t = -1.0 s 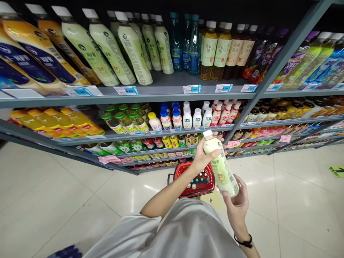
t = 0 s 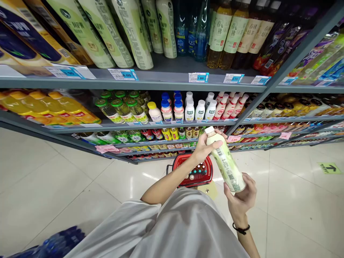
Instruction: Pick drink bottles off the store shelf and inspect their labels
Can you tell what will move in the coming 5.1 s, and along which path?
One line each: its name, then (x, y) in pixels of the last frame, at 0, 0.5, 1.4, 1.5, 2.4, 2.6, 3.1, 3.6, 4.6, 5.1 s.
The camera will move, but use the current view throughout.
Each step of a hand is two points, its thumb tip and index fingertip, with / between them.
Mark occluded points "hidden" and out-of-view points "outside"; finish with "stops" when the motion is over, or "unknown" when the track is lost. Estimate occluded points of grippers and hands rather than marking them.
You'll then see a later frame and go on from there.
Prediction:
pale green drink bottle with white cap: (225, 161) (217, 158) (225, 158) (226, 159) (221, 155) (219, 155) (215, 151) (211, 148) (215, 145) (218, 147)
left hand: (223, 143)/(220, 135) (216, 137)/(214, 130) (223, 150)/(218, 121) (226, 150)/(219, 122) (222, 146)/(213, 122) (218, 146)/(215, 121) (213, 140)/(208, 118) (210, 136)/(205, 118) (212, 136)/(211, 116) (211, 137)/(210, 116)
right hand: (225, 182)/(242, 177) (222, 184)/(228, 173) (240, 180)/(222, 174) (240, 182)/(220, 180) (223, 182)/(225, 166) (223, 182)/(221, 170) (224, 173)/(219, 166) (213, 172)/(218, 163) (215, 170)/(225, 161) (231, 170)/(212, 169)

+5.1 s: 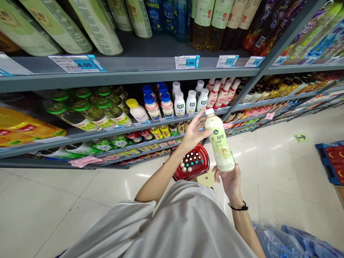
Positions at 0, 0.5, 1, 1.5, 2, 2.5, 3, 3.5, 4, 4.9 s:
pale green drink bottle with white cap: (220, 141) (221, 140) (217, 142) (210, 146) (211, 143) (211, 146) (211, 148) (210, 150) (215, 150) (260, 165)
left hand: (213, 132)/(207, 108) (208, 126)/(208, 109) (210, 128)/(205, 109) (205, 126)/(207, 117) (201, 123)/(205, 119) (200, 125)/(202, 121) (201, 125)/(203, 124) (211, 134)/(210, 121) (221, 143)/(218, 121) (266, 158)/(254, 137)
right hand: (236, 162)/(216, 164) (221, 168)/(235, 156) (225, 168)/(229, 156) (213, 174)/(224, 171) (215, 170)/(225, 155) (218, 172)/(235, 156) (215, 174)/(224, 154) (210, 174)/(226, 163) (215, 173)/(224, 160) (275, 172)/(252, 174)

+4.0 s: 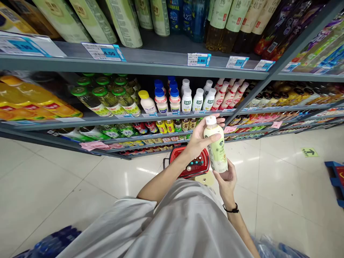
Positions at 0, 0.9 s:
pale green drink bottle with white cap: (216, 145) (260, 167)
left hand: (222, 136)/(221, 116) (265, 158)/(256, 138)
right hand: (213, 170)/(224, 159) (275, 177)/(251, 177)

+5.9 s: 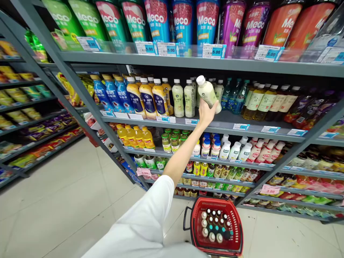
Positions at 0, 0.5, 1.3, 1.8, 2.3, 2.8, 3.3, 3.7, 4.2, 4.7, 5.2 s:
pale green drink bottle with white cap: (209, 95) (240, 190) (230, 199) (223, 187) (229, 186) (239, 195) (238, 194) (229, 188) (245, 194) (287, 218) outside
left hand: (218, 101)/(209, 98) (248, 187)/(244, 184) (236, 188)/(228, 170) (231, 182)/(225, 165) (241, 180)/(230, 165) (255, 185)/(240, 172) (251, 182)/(238, 172) (238, 174)/(231, 166) (250, 173)/(250, 169) (289, 192)/(286, 184) outside/(341, 206)

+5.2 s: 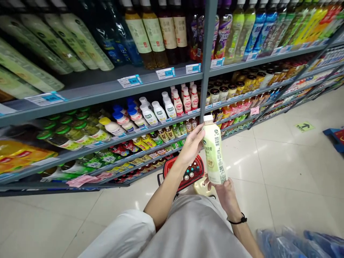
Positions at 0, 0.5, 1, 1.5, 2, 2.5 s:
pale green drink bottle with white cap: (213, 150) (249, 160) (257, 166) (261, 168) (266, 167) (276, 173)
left hand: (206, 131)/(209, 124) (245, 135)/(249, 129) (264, 143)/(272, 140) (268, 147)/(274, 145) (278, 151)/(276, 139) (287, 160)/(282, 142)
right hand: (226, 182)/(211, 175) (255, 194)/(243, 177) (249, 195)/(258, 182) (252, 190)/(274, 187) (259, 197)/(263, 182) (287, 202)/(255, 190)

